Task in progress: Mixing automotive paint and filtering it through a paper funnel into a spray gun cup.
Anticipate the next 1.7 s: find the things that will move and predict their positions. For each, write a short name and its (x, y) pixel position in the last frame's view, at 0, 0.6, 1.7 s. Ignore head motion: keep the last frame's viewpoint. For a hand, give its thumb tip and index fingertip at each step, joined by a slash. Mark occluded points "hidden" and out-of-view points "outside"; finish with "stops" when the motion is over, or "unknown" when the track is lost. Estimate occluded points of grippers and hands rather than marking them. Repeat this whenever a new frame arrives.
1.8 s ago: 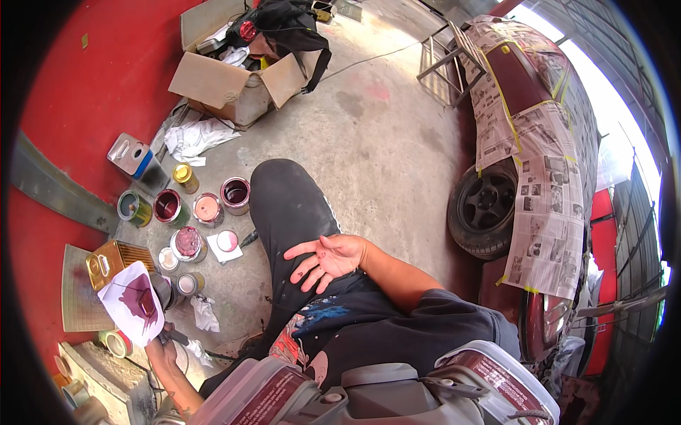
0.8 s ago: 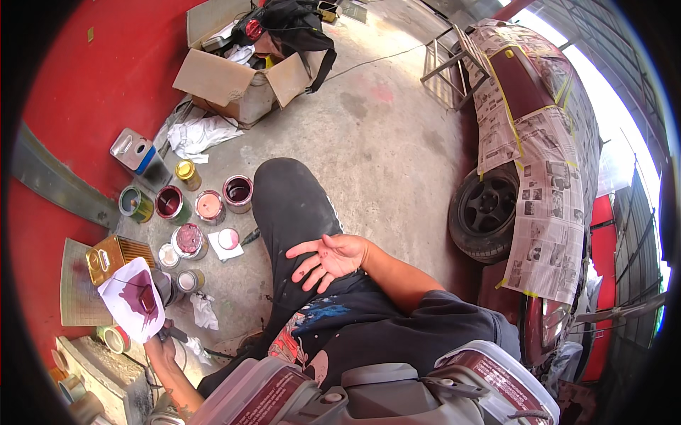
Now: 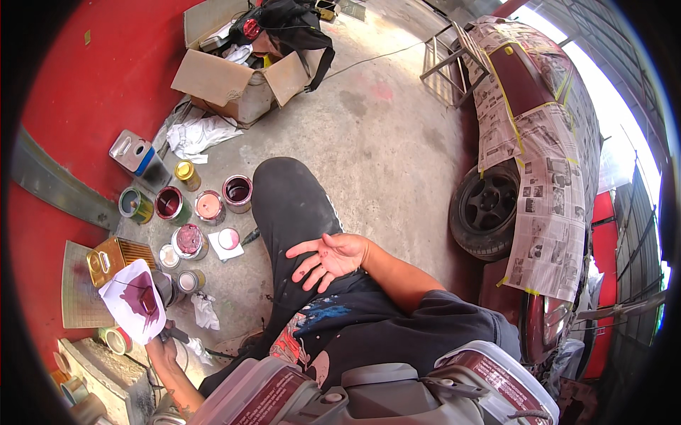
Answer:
white paper paint funnel: (134, 300) (134, 299) (158, 279)
spray gun with cup: (166, 312) (166, 312) (172, 329)

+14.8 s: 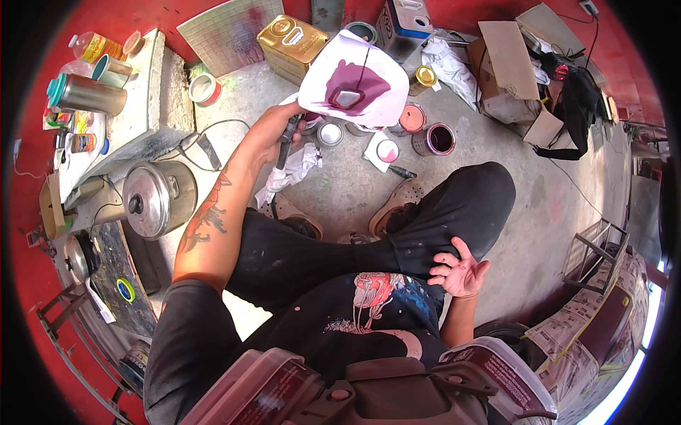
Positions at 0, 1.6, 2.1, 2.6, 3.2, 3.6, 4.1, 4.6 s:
white paper paint funnel: (353, 83) (355, 83) (356, 83) (356, 84) (346, 86) (311, 79) (307, 75) (306, 74)
left hand: (304, 105)/(309, 116) (305, 104)/(309, 116) (305, 105)/(310, 116) (305, 105)/(311, 116) (298, 105)/(303, 114) (285, 100)/(293, 108) stops

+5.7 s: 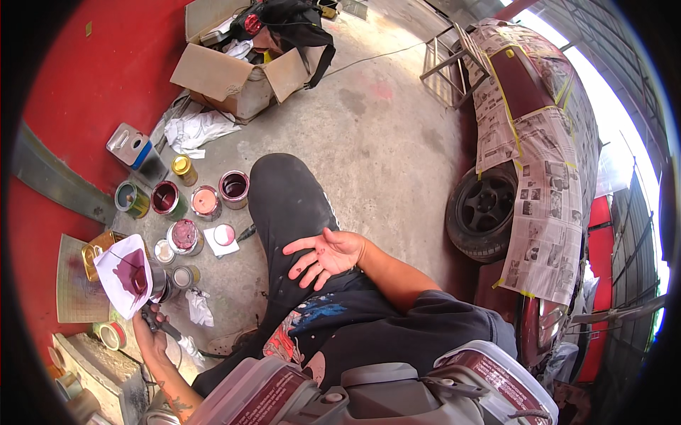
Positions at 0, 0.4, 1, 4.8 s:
white paper paint funnel: (126, 275) (136, 272) (143, 253) (148, 250)

